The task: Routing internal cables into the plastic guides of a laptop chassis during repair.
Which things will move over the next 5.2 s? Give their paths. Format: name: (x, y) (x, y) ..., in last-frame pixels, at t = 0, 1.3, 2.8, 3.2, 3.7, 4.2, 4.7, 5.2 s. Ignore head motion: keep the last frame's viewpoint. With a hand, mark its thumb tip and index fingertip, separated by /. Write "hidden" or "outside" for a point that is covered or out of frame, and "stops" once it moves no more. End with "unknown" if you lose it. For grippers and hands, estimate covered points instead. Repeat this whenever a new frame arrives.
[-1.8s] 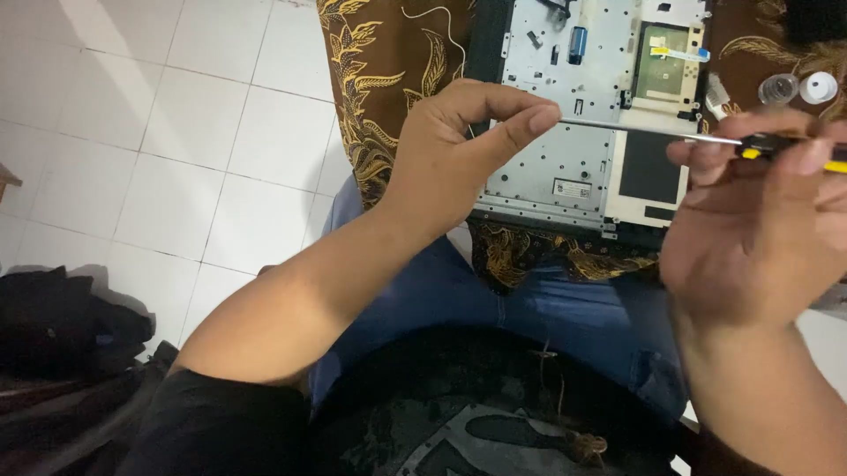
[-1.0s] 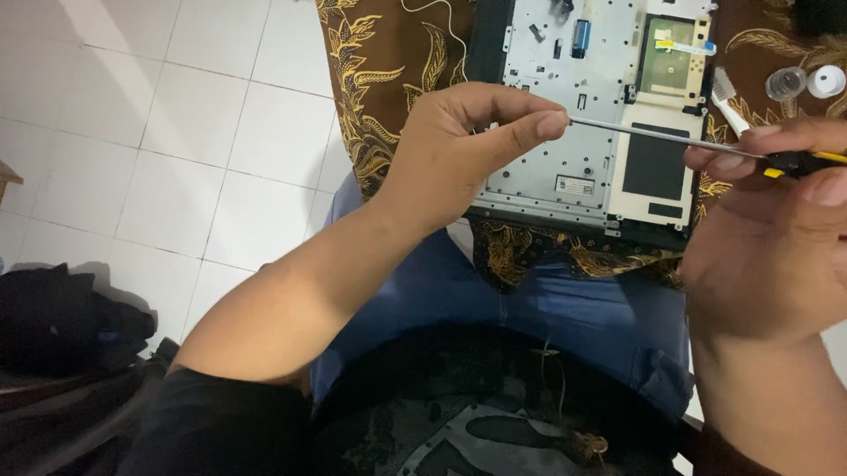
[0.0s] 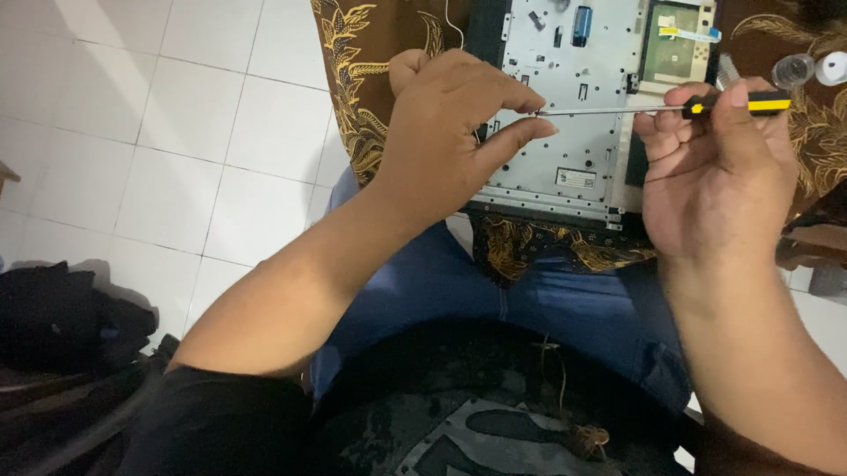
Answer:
yellow and black screwdriver: (666, 108) (710, 106) (688, 125) (688, 123) (689, 117) (682, 113) (680, 111) (629, 160)
laptop chassis with metal plate: (606, 40) (606, 40) (606, 40) (606, 40) (606, 40) (606, 40) (606, 40) (555, 68)
tiny screw: (537, 112) hidden (542, 116) (544, 115) (544, 115) (542, 119) (540, 117) (504, 190)
left hand: (553, 124)/(537, 111) (536, 110)/(533, 112) (541, 117)/(543, 104) (539, 117)/(543, 107) (539, 120)/(543, 109) (539, 124)/(543, 110) (547, 137)/(552, 79) (468, 194)/(456, 66)
right hand: (732, 89)/(735, 98) (785, 114)/(746, 98) (768, 127)/(722, 118) (766, 126)/(721, 114) (767, 118)/(758, 100) (762, 111)/(760, 97) (756, 107)/(758, 93) (703, 143)/(708, 120)

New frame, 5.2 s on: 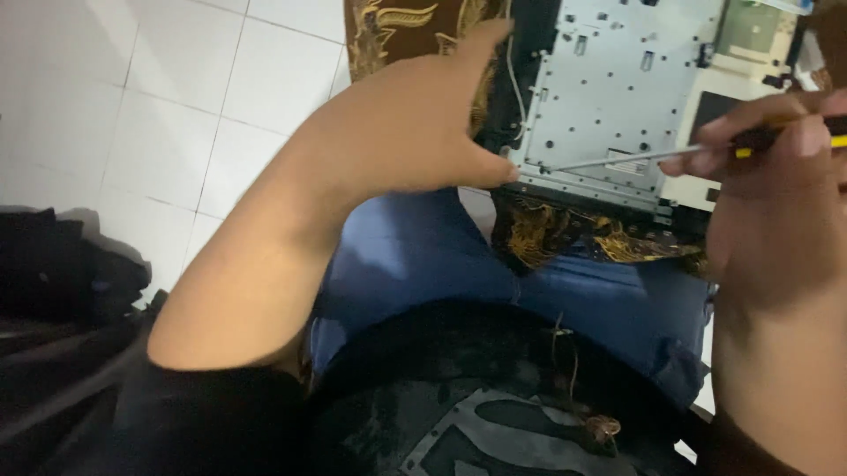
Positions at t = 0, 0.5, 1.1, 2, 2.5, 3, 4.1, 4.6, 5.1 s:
yellow and black screwdriver: (701, 148) (671, 164) (634, 179) (571, 172) (572, 167) (572, 162) outside outside outside
laptop chassis with metal plate: (655, 26) (643, 37) (641, 41) (654, 13) (654, 13) (654, 13) (654, 13) outside outside
tiny screw: (545, 171) (534, 187) hidden hidden hidden hidden hidden hidden hidden
left hand: (509, 174)/(510, 17) (503, 171)/(513, 17) (507, 172)/(515, 25) (562, 182)/(580, 181) (582, 193)/(536, 170) (587, 179)/(547, 166) (556, 217)/(617, 135) (498, 200)/(608, 92) (513, 208)/(628, 100)
right hand: (804, 136)/(808, 108) (746, 150)/(730, 119) (692, 168)/(654, 161) (639, 177)/(689, 35) (601, 163)/(669, 98) (625, 182)/(640, 47) outside outside outside

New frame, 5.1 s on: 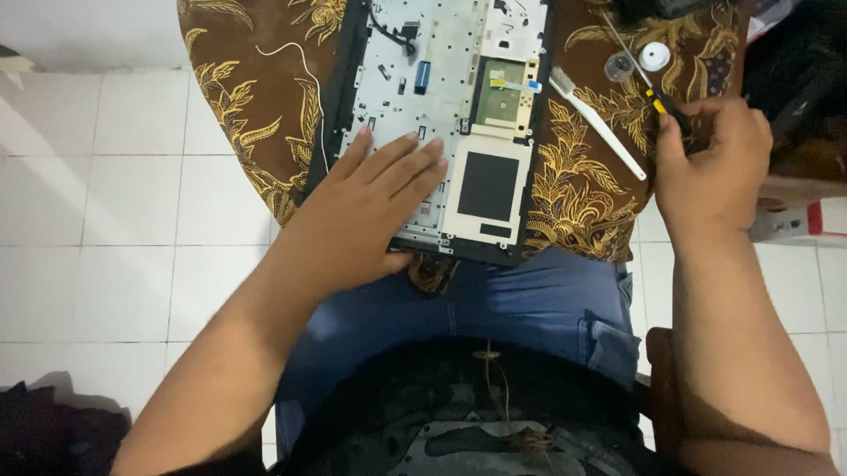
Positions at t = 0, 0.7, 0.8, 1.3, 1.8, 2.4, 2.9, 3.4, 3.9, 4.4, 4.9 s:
laptop chassis with metal plate: (433, 93) (436, 98) (436, 98) (436, 98) (436, 98) (424, 100) (405, 134) (421, 170) stops
white toothbrush: (600, 126) (600, 126) (603, 125) (604, 118) (623, 107) outside (574, 76) (590, 217) (566, 232) (576, 192) (583, 140)
left hand: (406, 262)/(446, 165) (393, 252)/(440, 189) (385, 248)/(432, 201) (341, 248)/(352, 231) (309, 252)/(317, 232) (332, 245)/(327, 232) (271, 213)/(255, 189) (265, 135)/(273, 139) (327, 140)/(265, 125) (445, 205)/(421, 138) (429, 191)/(422, 137)
right hand: (673, 120)/(690, 115) (625, 144)/(632, 135) (609, 153)/(620, 138) (616, 144)/(616, 138) (614, 121)/(629, 122) outside (565, 91)/(589, 90) (563, 214)/(595, 236) (546, 233)/(590, 242) (588, 221)/(581, 188) (616, 186)/(607, 153)

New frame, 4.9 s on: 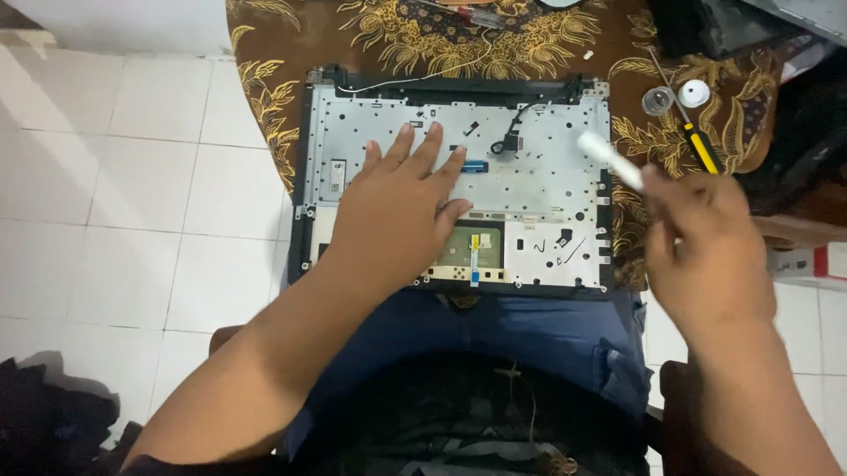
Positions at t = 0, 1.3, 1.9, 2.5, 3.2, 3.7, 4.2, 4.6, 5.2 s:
white toothbrush: (625, 171) (631, 101) stops
black cable with connector: (512, 130) (517, 163) (491, 118) (571, 99) (515, 137) (530, 151) (650, 100) (635, 161) (644, 144)
left hand: (464, 206)/(460, 151) (463, 208)/(447, 172) (464, 212)/(449, 162) (571, 99)/(558, 87) (566, 59)/(536, 84) (567, 56)/(534, 88) (538, 70)/(536, 80) (538, 80)/(557, 94) (545, 81)/(525, 83)
right hand: (651, 218)/(644, 184) (478, 162)/(476, 148) (606, 77)/(581, 67) (595, 96)/(591, 60) (580, 105)/(584, 81) (576, 91)/(593, 92) (596, 103)/(598, 115) (593, 114)/(580, 112) (585, 118)/(583, 116)

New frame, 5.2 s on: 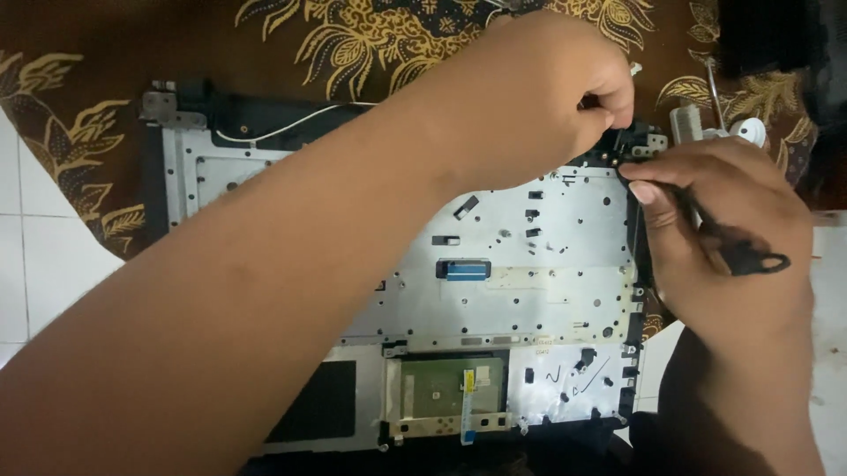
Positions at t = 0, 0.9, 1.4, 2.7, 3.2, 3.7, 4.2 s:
black cable with connector: (715, 231) (564, 216) (535, 197) (534, 195) (530, 200) (539, 187) (531, 189)
left hand: (585, 111)/(562, 121) (583, 124)/(555, 123) (578, 128)/(555, 112) (607, 151)/(600, 147) (586, 149)/(607, 146) (595, 109)/(614, 133) (594, 98)/(616, 131)
right hand: (636, 179)/(631, 171) (605, 177)/(619, 155) (619, 163)/(620, 161) (656, 164)/(649, 153) (645, 167)/(631, 157) (654, 158)/(643, 153) (632, 162)/(618, 158)

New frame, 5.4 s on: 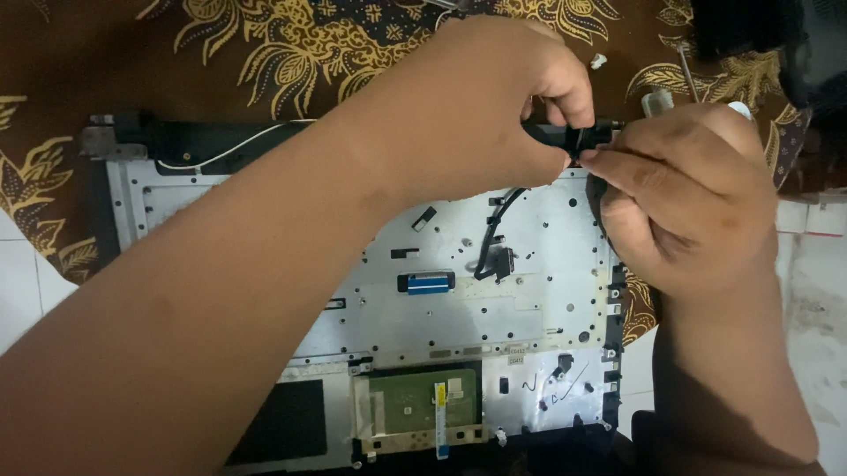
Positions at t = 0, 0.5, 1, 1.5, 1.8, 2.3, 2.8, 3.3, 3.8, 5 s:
black cable with connector: (500, 212) (500, 207) (501, 210) (502, 202) (486, 195) (493, 192) (540, 159) (550, 160) (569, 161) (519, 181)
left hand: (543, 156)/(560, 151) (541, 120)/(564, 142) (533, 129)/(566, 140) (534, 131)/(563, 154) (531, 129)/(572, 158) (531, 135)/(570, 150) (506, 147)/(497, 164) (461, 138)/(498, 173) (477, 140)/(484, 201) (463, 187)/(454, 220)
right hand: (613, 184)/(587, 163) (612, 166)/(585, 159) (596, 185)/(571, 174) (562, 174)/(579, 168) (560, 162)/(584, 157) (578, 183)/(563, 169) (609, 185)/(564, 159) (604, 184)/(566, 169) (591, 185)/(558, 178) (591, 187)/(550, 172)

